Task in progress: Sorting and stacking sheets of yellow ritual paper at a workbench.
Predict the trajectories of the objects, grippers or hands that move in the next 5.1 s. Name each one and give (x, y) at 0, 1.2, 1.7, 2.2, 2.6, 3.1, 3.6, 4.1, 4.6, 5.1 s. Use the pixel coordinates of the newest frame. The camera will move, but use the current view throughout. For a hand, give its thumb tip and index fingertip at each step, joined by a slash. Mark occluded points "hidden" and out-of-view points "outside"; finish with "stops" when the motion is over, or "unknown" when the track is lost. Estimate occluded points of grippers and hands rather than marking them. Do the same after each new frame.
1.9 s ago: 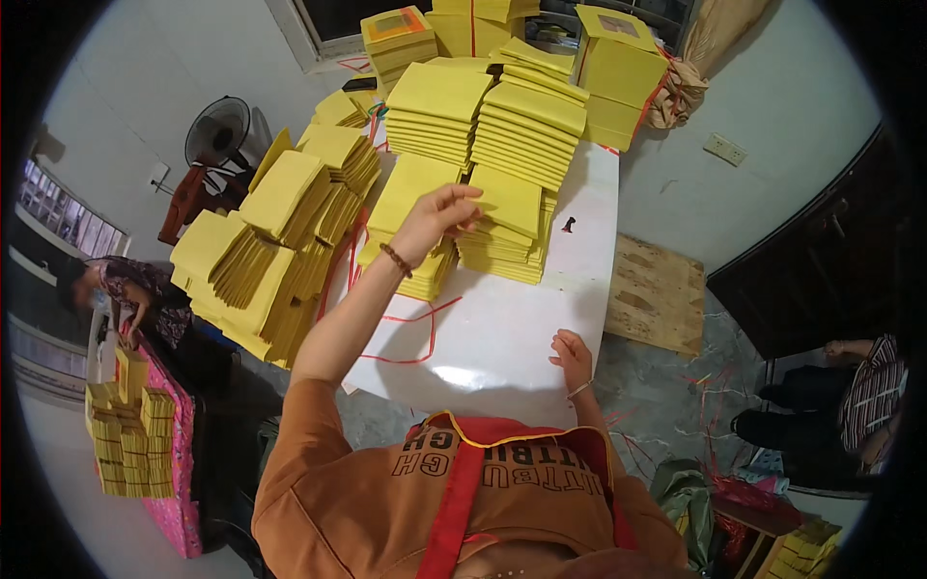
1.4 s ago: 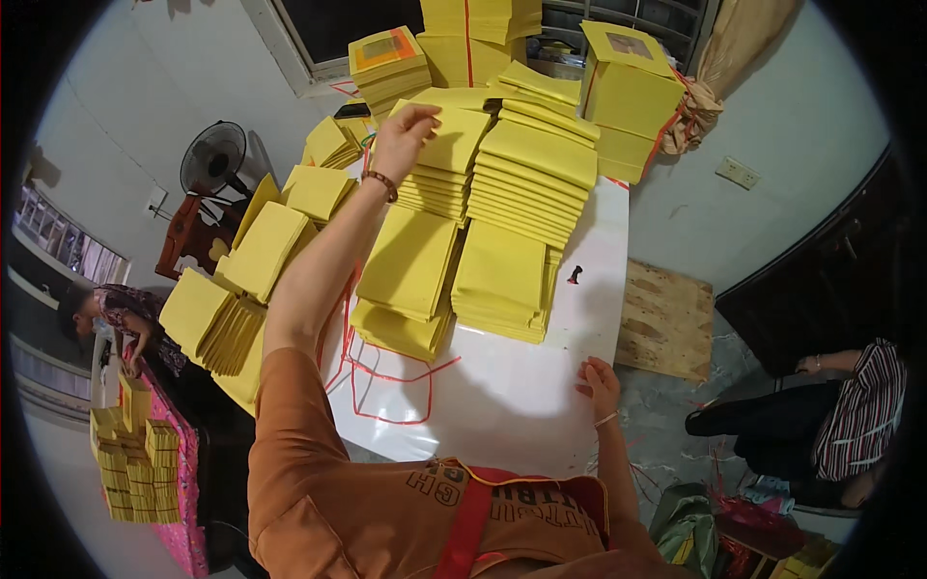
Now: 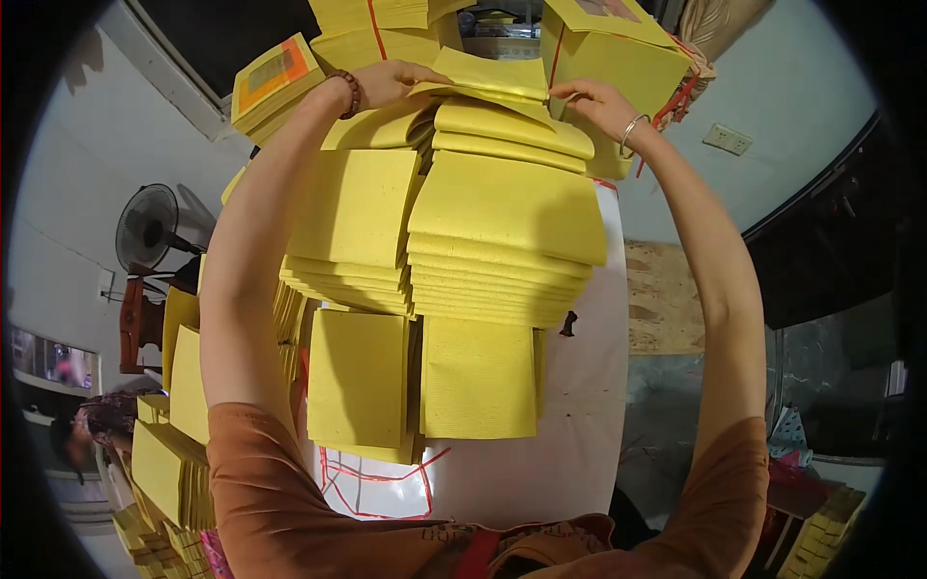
stack of folded yellow paper: (492, 75) (484, 86) (479, 83) (478, 81) (479, 82) (475, 50) (487, 31) (492, 5) outside (636, 216)
left hand: (396, 98)/(448, 83) (446, 86)/(421, 88) (440, 92)/(411, 81) (437, 93)/(412, 81) (443, 85)/(412, 73) (389, 35)/(397, 51) (375, 24)/(402, 43) (383, 4)/(435, 22) outside (531, 298)/(509, 137)
right hand: (580, 107)/(551, 92) (521, 96)/(520, 113) (551, 77)/(515, 124) (534, 70)/(513, 101) (506, 92)/(501, 103) (513, 68)/(509, 72) (529, 44)/(530, 31) (537, 24)/(535, 19) (547, 13)/(535, 2) (715, 254)/(709, 199)

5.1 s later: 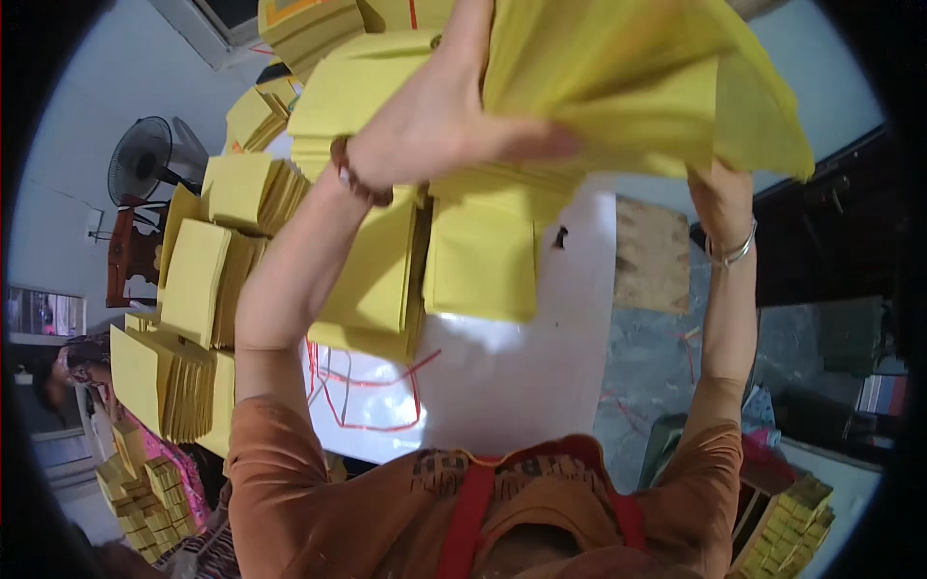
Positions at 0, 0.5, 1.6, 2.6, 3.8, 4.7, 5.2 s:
stack of folded yellow paper: (630, 84) (568, 356) (526, 398) (488, 409) (527, 389) (527, 405) (521, 394)
left hand: (555, 121)/(540, 30) (515, 445)/(477, 335) (494, 414)/(482, 371) (464, 414)/(465, 383) (507, 411)/(477, 359) (509, 431)/(489, 376) (500, 425)/(485, 367)
right hand: (695, 149)/(690, 110) (593, 401)/(594, 380) (534, 432)/(567, 377) (511, 452)/(550, 409) (541, 426)/(541, 387) (541, 442)/(565, 376) (518, 425)/(553, 375)

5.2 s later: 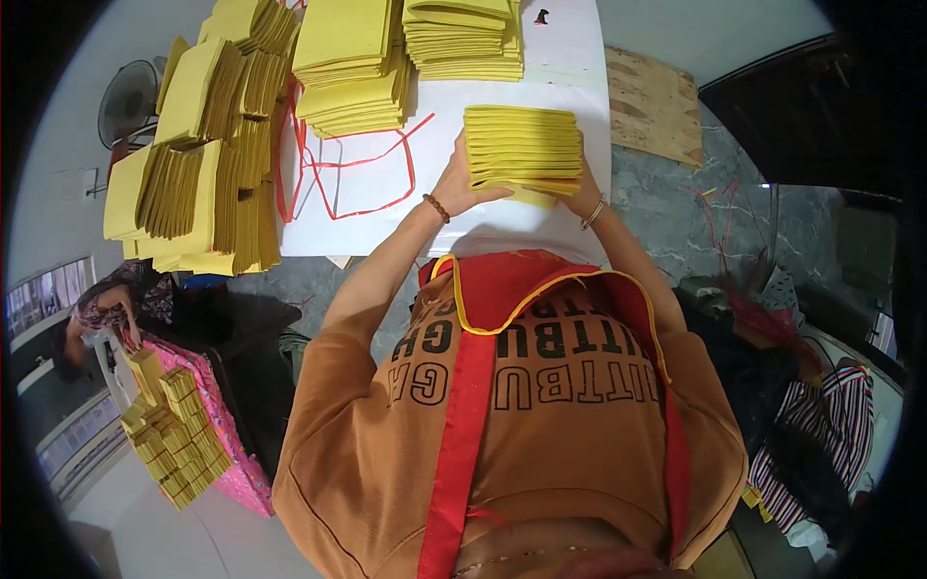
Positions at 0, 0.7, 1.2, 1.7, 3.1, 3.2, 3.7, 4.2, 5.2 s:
stack of folded yellow paper: (523, 151) (548, 138) (536, 148) (522, 161) (515, 157) (516, 157) (516, 162) (532, 161) (518, 158)
left hand: (505, 195)/(482, 133) (519, 193)/(483, 108) (516, 208)/(483, 129) (515, 190)/(475, 83) (486, 183)/(470, 129) (487, 184)/(470, 128) (487, 189)/(473, 132) (495, 186)/(462, 133) (492, 182)/(464, 145)
right hand: (524, 181)/(553, 121) (560, 153)/(559, 128) (538, 161)/(559, 109) (538, 186)/(547, 120) (538, 195)/(565, 138) (539, 193)/(566, 138) (538, 191)/(568, 146) (561, 157)/(557, 145) (561, 124)/(552, 132)

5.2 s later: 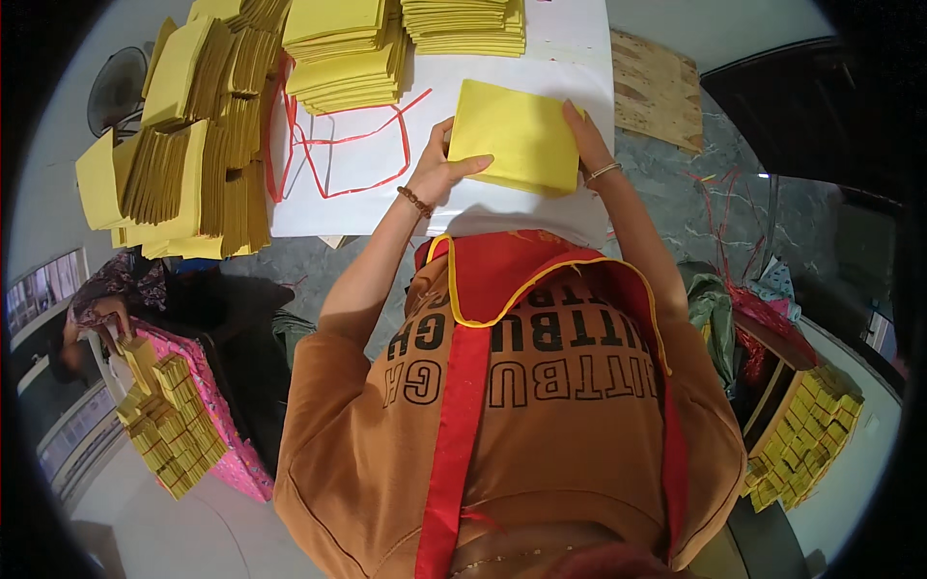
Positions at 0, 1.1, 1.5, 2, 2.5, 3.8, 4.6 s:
stack of folded yellow paper: (517, 136) (513, 139) (503, 136) (509, 183) stops
stack of folded yellow paper: (129, 177) (129, 177) (129, 177) (129, 177) (151, 170) (538, 163) (540, 99)
left hand: (490, 160)/(461, 122) (490, 162)/(456, 128) (496, 166)/(462, 127) (102, 211)/(102, 238) (129, 187)/(136, 200) (532, 74)/(550, 83) (478, 92)/(454, 38)
right hand: (562, 102)/(552, 110) (551, 107)/(567, 94) (500, 175)/(494, 124) (503, 173)/(494, 124) (500, 172)/(493, 123) (620, 120)/(583, 88) (616, 83)/(589, 72)

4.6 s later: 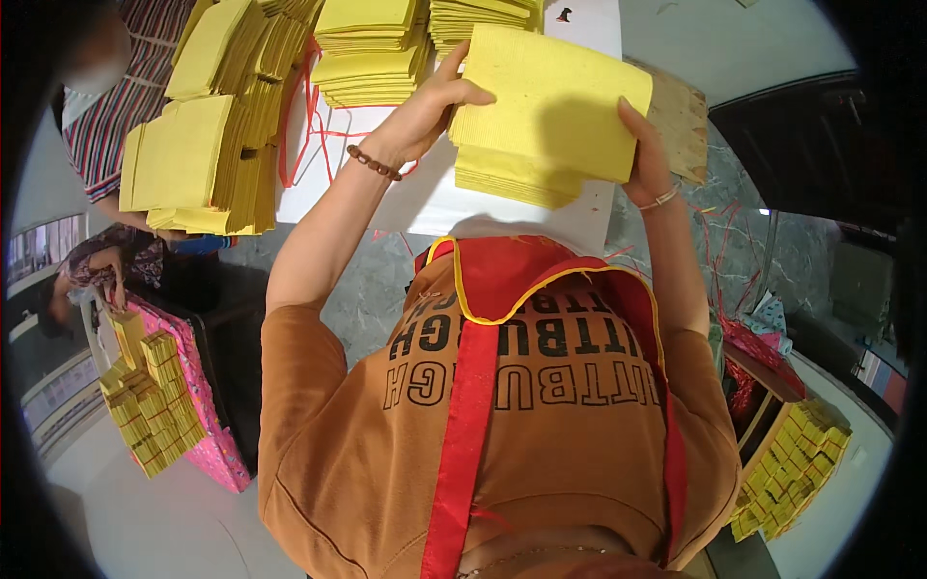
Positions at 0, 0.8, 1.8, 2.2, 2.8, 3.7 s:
stack of folded yellow paper: (550, 106) (517, 118) (533, 123) (530, 125) (500, 131) (500, 131)
red plastic string: (348, 135) (348, 135) (348, 135) (348, 135) (364, 147) (316, 245)
left hand: (494, 95)/(477, 45) (461, 141)/(410, 52) (493, 90)/(499, 86) (489, 101)/(482, 90) (339, 128)/(314, 130) (523, 221)/(530, 193)
right hand: (623, 99)/(598, 88) (553, 158)/(612, 72) (607, 99)/(567, 100) (595, 108)/(578, 106) (569, 132)/(546, 121) (553, 38)/(538, 67)

